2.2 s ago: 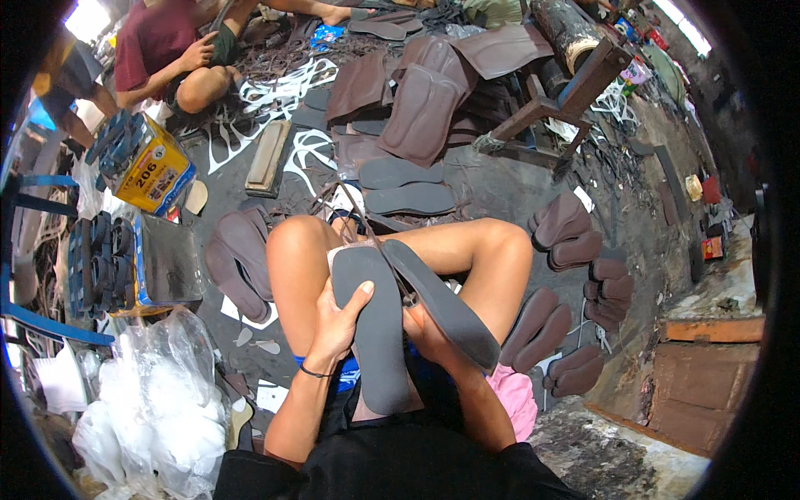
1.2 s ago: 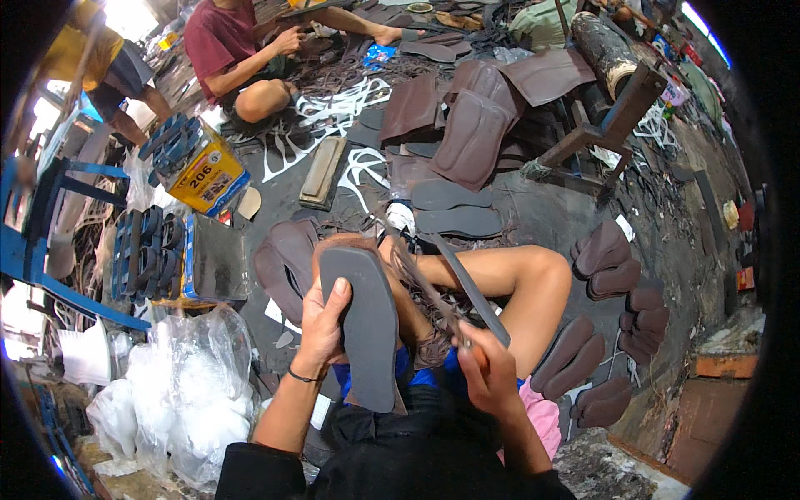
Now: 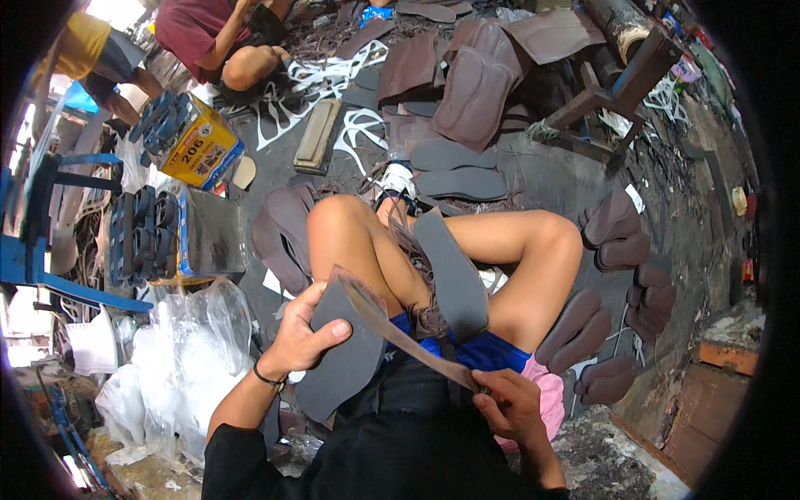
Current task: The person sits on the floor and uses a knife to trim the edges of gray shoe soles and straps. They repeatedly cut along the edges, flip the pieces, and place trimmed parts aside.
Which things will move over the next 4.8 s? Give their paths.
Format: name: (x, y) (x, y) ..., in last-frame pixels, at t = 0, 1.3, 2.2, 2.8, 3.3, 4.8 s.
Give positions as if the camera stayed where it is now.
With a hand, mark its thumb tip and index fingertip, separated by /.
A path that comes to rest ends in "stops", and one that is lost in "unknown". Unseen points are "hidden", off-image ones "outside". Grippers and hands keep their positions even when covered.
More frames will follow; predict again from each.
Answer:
curved knife with orange handle: (422, 352) (498, 303) (422, 317) (401, 290) (400, 249) (429, 315)
gray sole with brown backing: (344, 350) (410, 247) (382, 296) (376, 303) (376, 302) (377, 374)
left hand: (350, 325)/(351, 288) (417, 263)/(432, 249) (389, 325)/(399, 308) (371, 330)/(391, 326) (375, 337)/(390, 324) (393, 308)/(403, 292)
right hand: (476, 397)/(479, 374) (511, 367)/(522, 346) (448, 360)/(455, 340) (430, 335)/(436, 315) (417, 277)/(423, 260) (497, 363)/(503, 334)

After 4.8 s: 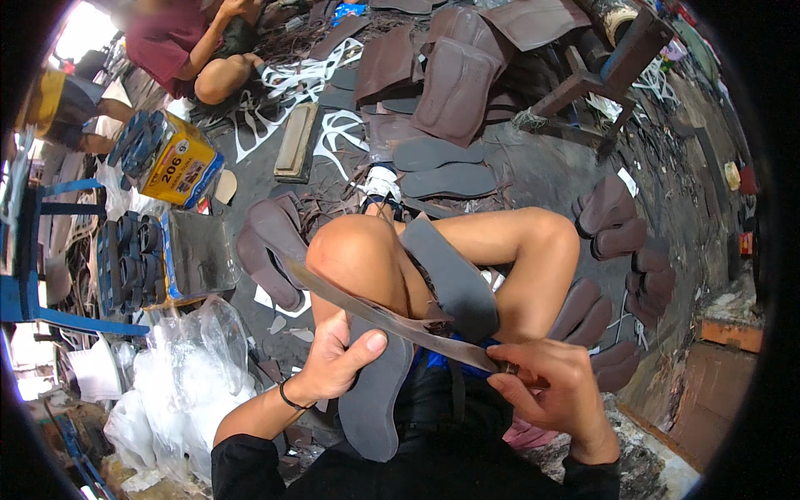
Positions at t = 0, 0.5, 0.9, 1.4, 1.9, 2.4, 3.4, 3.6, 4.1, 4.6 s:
curved knife with orange handle: (419, 335) (420, 320) (462, 291) (460, 331) (429, 352) (428, 333) (611, 326) (647, 323) (549, 270) (520, 278)
gray sole with brown backing: (375, 387) (362, 365) (365, 276) (365, 262) (364, 292) (382, 286) (657, 282) stops
gray sole with brown backing: (450, 278) (450, 278) (450, 278) (450, 278) (450, 278) (450, 278) (438, 293) (428, 284) (435, 274) (384, 268)
left hand: (380, 333)/(391, 311) (424, 352)/(425, 320) (401, 334)/(426, 298) (391, 273)/(409, 255) (388, 326)/(400, 318) (401, 331)/(406, 300) (436, 269)/(408, 220) (427, 250)/(388, 209) (391, 221)/(382, 198) (391, 259)/(395, 238)
right hand: (493, 379)/(499, 350) (463, 339)/(434, 303) (475, 337)/(465, 293) (495, 394)/(510, 373) (470, 403)/(478, 383) (425, 367)/(436, 340) (598, 316)/(588, 326) (650, 311)/(637, 320) (521, 322)/(521, 304) (505, 338)/(521, 313)

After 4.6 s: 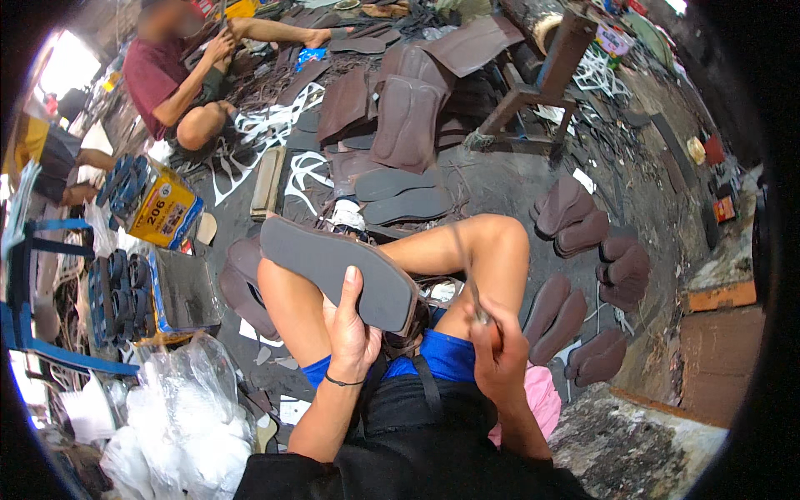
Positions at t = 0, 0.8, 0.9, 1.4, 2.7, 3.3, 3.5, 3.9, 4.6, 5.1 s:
curved knife with orange handle: (470, 275) (422, 336) (418, 341) (368, 320) (376, 306) (373, 368) (371, 364) (360, 362) (378, 294) (397, 351)
gray sole with brown backing: (340, 271) (337, 288) (338, 294) (334, 313) (328, 339) (313, 395) (330, 401) (361, 409) (336, 305) (336, 303)
left hand: (351, 270)/(354, 254) (341, 285)/(355, 276) (343, 296)/(355, 286) (345, 332)/(350, 317) (308, 296)/(309, 280) (304, 353)/(316, 340) (342, 375)/(349, 357) (386, 394)/(392, 369) (338, 300)/(374, 284) (344, 315)/(360, 312)
right hand: (465, 331)/(477, 307) (468, 390)/(475, 370) (460, 390)/(466, 368) (404, 354)/(406, 333) (369, 323)/(376, 302) (433, 396)/(435, 370) (447, 390)/(447, 362) (438, 379)/(429, 345) (420, 348)/(418, 308) (438, 393)/(447, 377)

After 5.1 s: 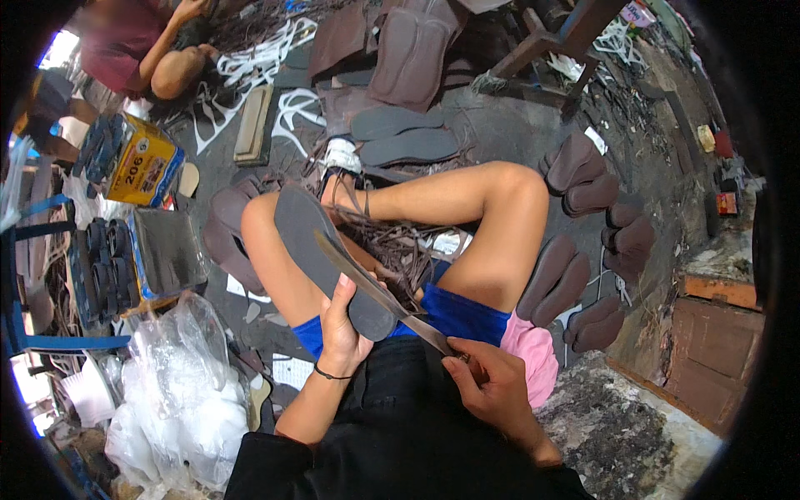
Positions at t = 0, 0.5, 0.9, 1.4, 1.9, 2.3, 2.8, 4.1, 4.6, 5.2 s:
curved knife with orange handle: (402, 315) (355, 307) (360, 301) (322, 235) (388, 282) (370, 341) (329, 260) (348, 384) (383, 362) (525, 222)
gray sole with brown backing: (332, 262) (324, 271) (326, 277) (326, 280) (346, 306) (325, 348) (339, 350) (358, 431) (353, 419) (434, 180)
left hand: (341, 273)/(359, 268) (315, 291)/(337, 292) (314, 290)/(346, 304) (319, 294)/(346, 296) (294, 250)/(300, 231) (248, 279)/(269, 265) (297, 300)/(303, 271) (382, 428)/(385, 396) (377, 412)/(372, 389) (359, 159)/(355, 134)
right hand: (447, 365)/(457, 346) (401, 346)/(408, 327) (410, 346)/(415, 326) (356, 270)/(365, 251) (377, 291)/(383, 263) (428, 376)/(429, 352) (395, 307)/(393, 282) (420, 401)/(415, 381) (403, 369)/(392, 349) (481, 272)/(481, 276)

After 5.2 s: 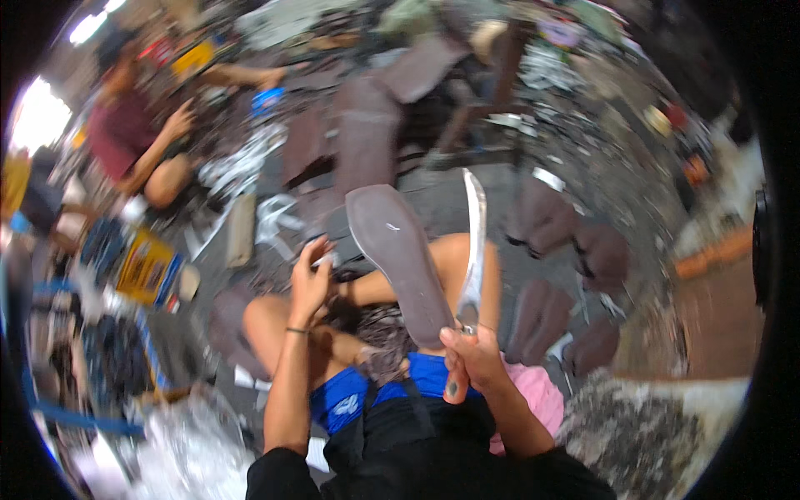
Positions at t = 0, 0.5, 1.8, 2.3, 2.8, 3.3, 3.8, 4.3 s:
curved knife with orange handle: (472, 281) (626, 284) (410, 271) (449, 275) (426, 240) (377, 265) (373, 360) (363, 386)
gray sole with brown backing: (400, 262) (598, 246) stops
gray sole on wide brown sheet: hidden hidden (317, 280) (315, 283) (392, 336) (352, 356) (291, 387) (306, 403)
left hand: (330, 259)/(323, 238) (343, 270)/(348, 260) (377, 333)/(373, 310) (362, 338)/(354, 315) (367, 356)/(313, 311) (338, 339)/(322, 316) (247, 352)/(254, 338) (268, 374)/(273, 355)
right hand: (442, 332)/(446, 335) (622, 267)/(611, 277) (396, 333)/(387, 323) (430, 330)/(423, 317) (408, 327)/(408, 299) (368, 328)/(376, 318) (415, 384)/(412, 364) (412, 407)/(409, 387)

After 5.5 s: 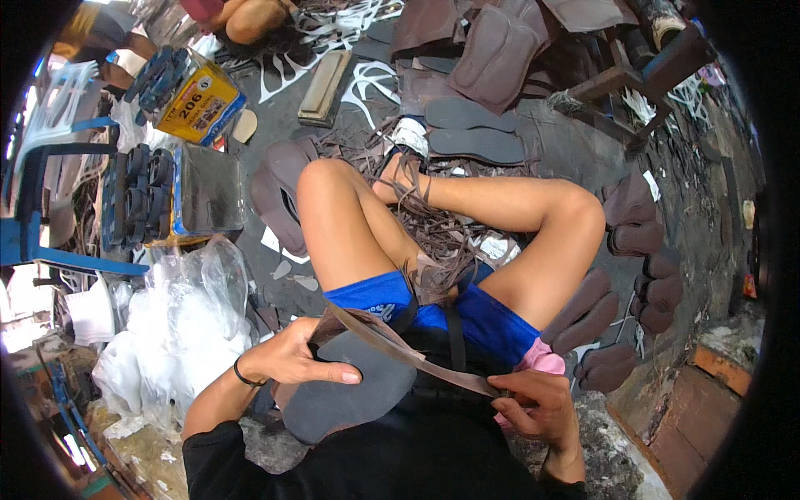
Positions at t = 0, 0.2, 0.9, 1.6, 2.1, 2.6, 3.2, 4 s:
curved knife with orange handle: (431, 367) (424, 368) (438, 252) (468, 299) (427, 266) (436, 288) (409, 180) (445, 194)
gray sole on wide brown sheet: (350, 385) (362, 398) (381, 289) (403, 222) (388, 236) (381, 238) (381, 260) (358, 286)
left hand: (356, 382)/(372, 328) (375, 404)/(394, 353) (408, 373)/(431, 348) (415, 252)/(423, 240) (392, 276)/(400, 264) (381, 280)/(392, 271) (382, 317)/(392, 296) (332, 201)/(347, 182)
right hand: (493, 403)/(496, 380) (480, 408)/(481, 384) (467, 333)/(462, 292) (490, 355)/(498, 340) (450, 317)/(459, 301) (466, 339)/(474, 323) (414, 195)/(419, 188) (469, 279)/(486, 241)

